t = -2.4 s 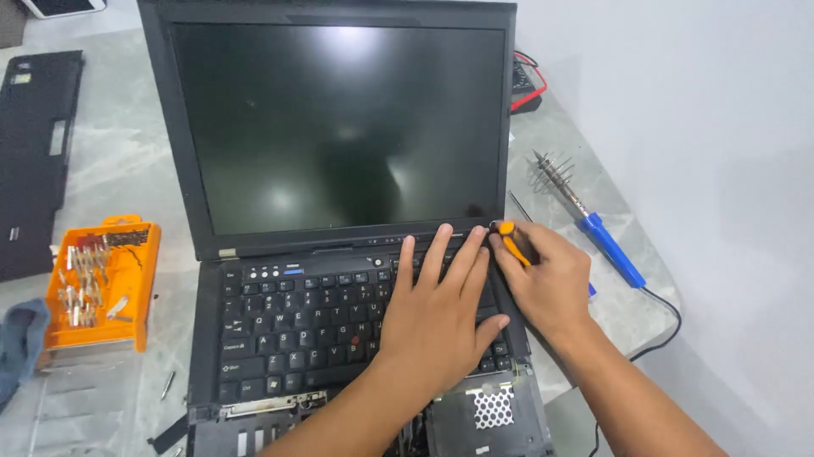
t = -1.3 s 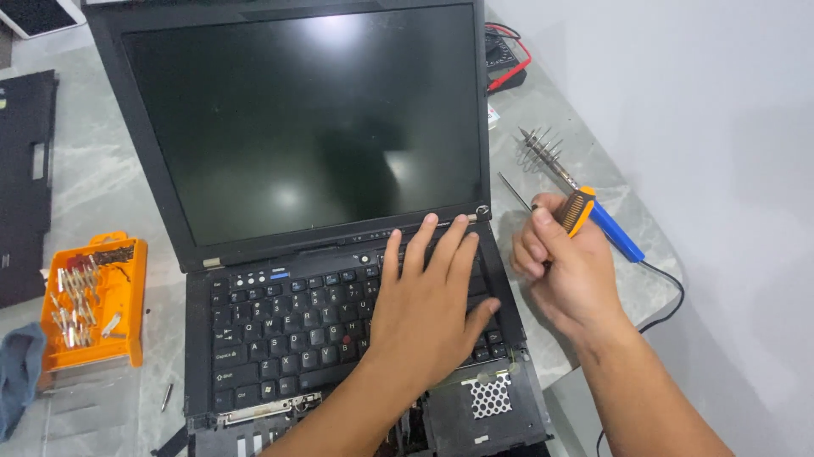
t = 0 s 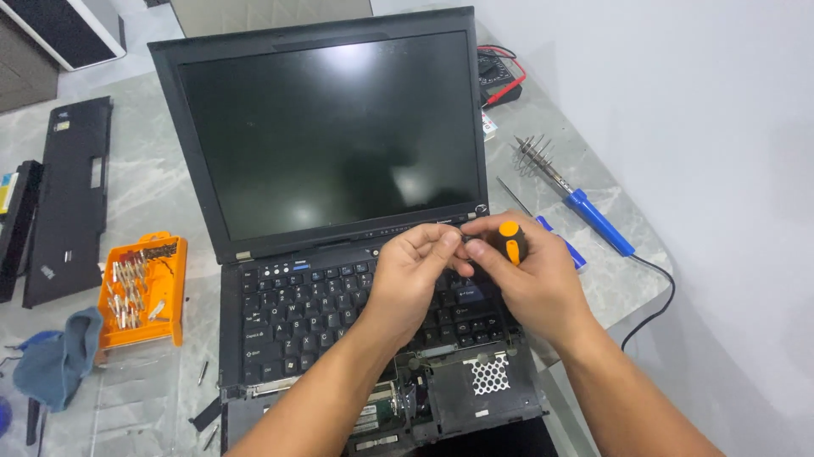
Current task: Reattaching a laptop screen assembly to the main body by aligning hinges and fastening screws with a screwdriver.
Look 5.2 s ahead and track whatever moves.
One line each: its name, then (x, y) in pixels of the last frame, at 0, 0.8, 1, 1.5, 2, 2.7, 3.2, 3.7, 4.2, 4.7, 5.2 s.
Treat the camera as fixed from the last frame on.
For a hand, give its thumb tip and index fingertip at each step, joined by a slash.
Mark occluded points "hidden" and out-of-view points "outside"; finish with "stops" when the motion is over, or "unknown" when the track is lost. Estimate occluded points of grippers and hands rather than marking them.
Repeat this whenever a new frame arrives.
orange and black screwdriver: (509, 241) (562, 213) (593, 229) (238, 302) (49, 325) outside (55, 168) (192, 202) (180, 184) stops
left hand: (452, 234)/(463, 238) (323, 230)/(296, 217) (267, 334)/(247, 319) outside/(101, 455) outside/(129, 439) outside/(122, 451) outside/(156, 450) outside/(173, 453) outside outside/(169, 442) outside/(212, 456)
right hand: (465, 243)/(462, 226) (520, 215)/(509, 222) (554, 233)/(543, 244) (193, 351)/(227, 335) (25, 380)/(29, 366) outside (39, 187)/(16, 176) (190, 205)/(180, 199) (77, 371)/(42, 364) (401, 426)/(401, 395) (487, 442)/(489, 392)

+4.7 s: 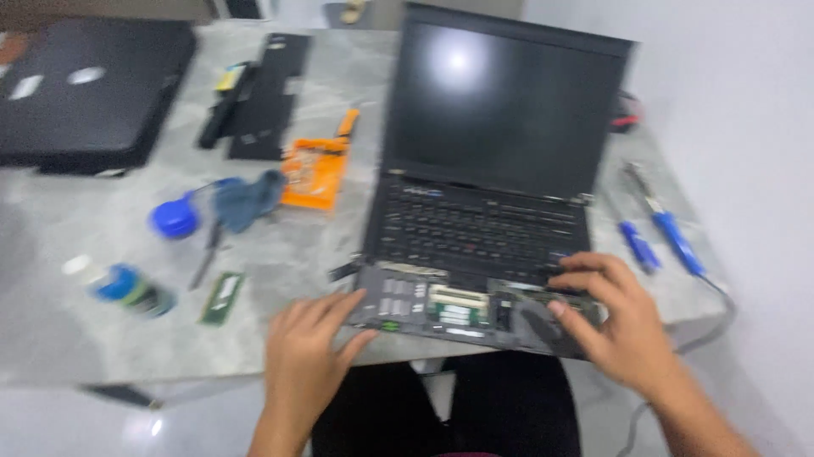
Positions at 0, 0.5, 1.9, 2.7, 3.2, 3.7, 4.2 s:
open black ThinkPad laptop: (490, 193) (483, 199) (462, 209) stops
blue and grey screwdriver: (636, 241) (636, 241) (686, 178) (679, 180) (679, 180) (663, 187) (661, 184)
left hand: (374, 334)/(360, 294) (406, 342)/(381, 317) (388, 127)/(387, 147) (388, 128)/(387, 149) (390, 127)/(389, 148) stops
right hand: (554, 305)/(553, 285) (592, 352)/(602, 310) (692, 184)/(733, 177) (685, 183)/(726, 178) (685, 183)/(727, 178) (659, 201)/(695, 187) (660, 192)/(698, 187)

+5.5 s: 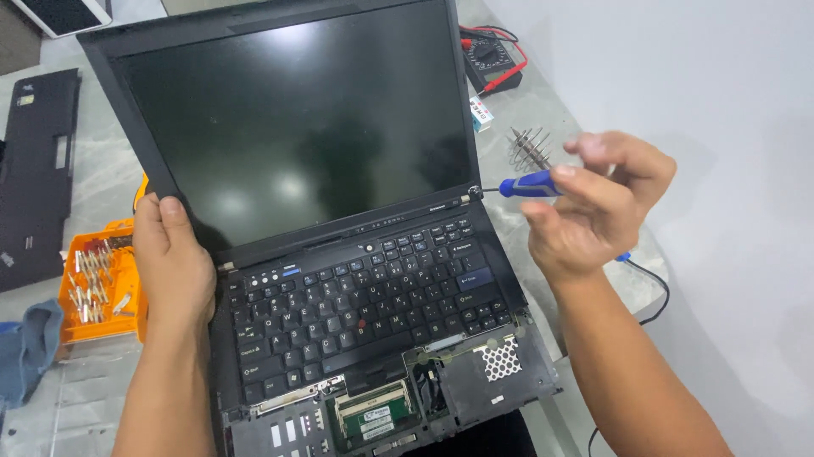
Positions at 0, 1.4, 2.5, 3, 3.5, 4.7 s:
blue and grey screwdriver: (530, 187) (534, 202) (526, 197) (523, 200) (532, 192) (548, 185)
left hand: (166, 203)/(186, 216) (166, 203)/(185, 216) (165, 202)/(187, 207) (164, 200)/(186, 201) (159, 199)/(181, 186) (159, 204)/(123, 157)
right hand: (535, 209)/(561, 173) (528, 209)/(574, 199) (557, 211)/(573, 186) (514, 208)/(563, 197) (535, 202)/(575, 179) (565, 196)/(613, 155)

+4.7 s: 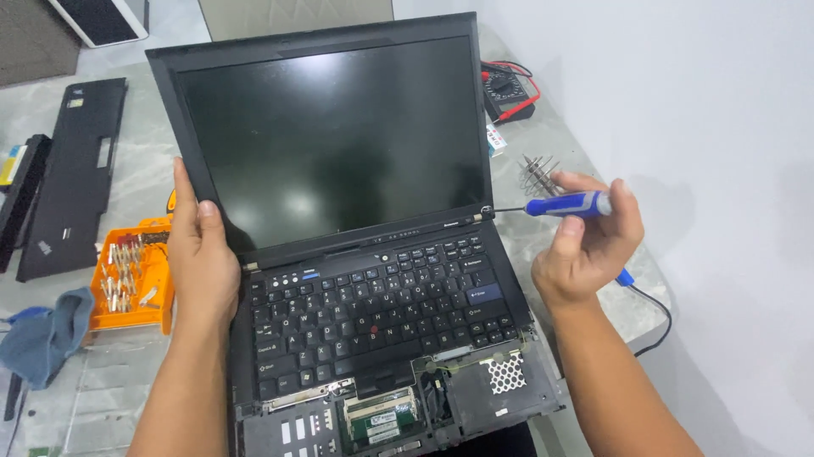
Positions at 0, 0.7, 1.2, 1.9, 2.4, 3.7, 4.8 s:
blue and grey screwdriver: (560, 206) (548, 218) (554, 215) (555, 216) (558, 214) (569, 191) (451, 229)
tiny hinge screw: hidden hidden hidden hidden hidden (452, 186) (347, 240)
left hand: (200, 203)/(174, 159) (201, 202)/(172, 159) (198, 203)/(171, 161) (199, 203)/(171, 160) (199, 203)/(172, 161) (215, 205)/(180, 169) (333, 247)/(335, 241)
right hand: (574, 216)/(620, 181) (555, 236)/(586, 209) (564, 227)/(601, 207) (562, 219)/(603, 203) (561, 220)/(609, 202) (612, 192)/(637, 185) (484, 236)/(510, 216)

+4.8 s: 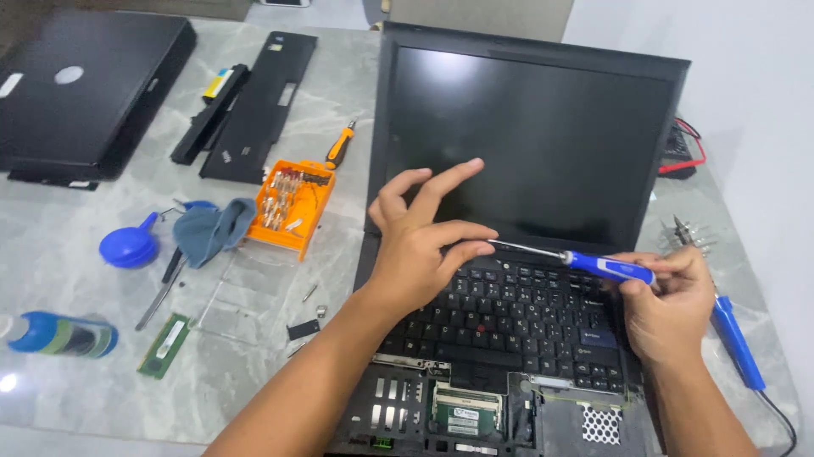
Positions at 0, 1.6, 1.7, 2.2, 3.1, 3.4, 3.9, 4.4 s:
blue and grey screwdriver: (595, 264) (629, 229) (630, 230) (685, 229) (692, 369) stops
left hand: (492, 242)/(493, 237) (274, 217)/(293, 182) (270, 211)/(284, 177) (333, 444)/(326, 394) outside/(341, 367) (376, 449)/(340, 365) (310, 214)/(312, 176) (377, 89)/(377, 74)
right hand: (630, 284)/(658, 273) (664, 246)/(650, 239) (661, 249)/(653, 237) (701, 263)/(690, 267) outside/(779, 456) outside/(647, 448) (612, 451)/outside (620, 437)/outside

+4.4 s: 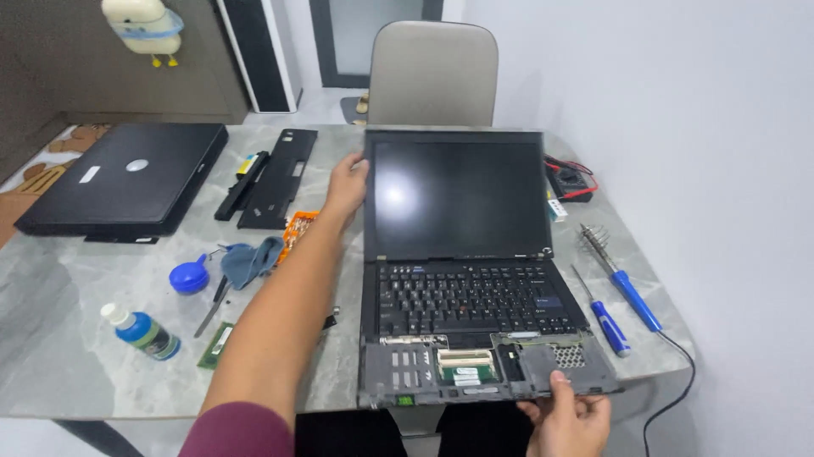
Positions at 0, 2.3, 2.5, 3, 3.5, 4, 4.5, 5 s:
open black ThinkPad laptop: (464, 264) (451, 249) (451, 251) (446, 251) (440, 252) (440, 254) (438, 257) (425, 255)
left hand: (364, 161)/(363, 152) (518, 356)/(534, 370) (517, 357)/(543, 376) (395, 374)/(377, 351) (373, 368)/(360, 341) (362, 368)/(358, 343) (368, 371)/(358, 343) (334, 208)/(329, 182)

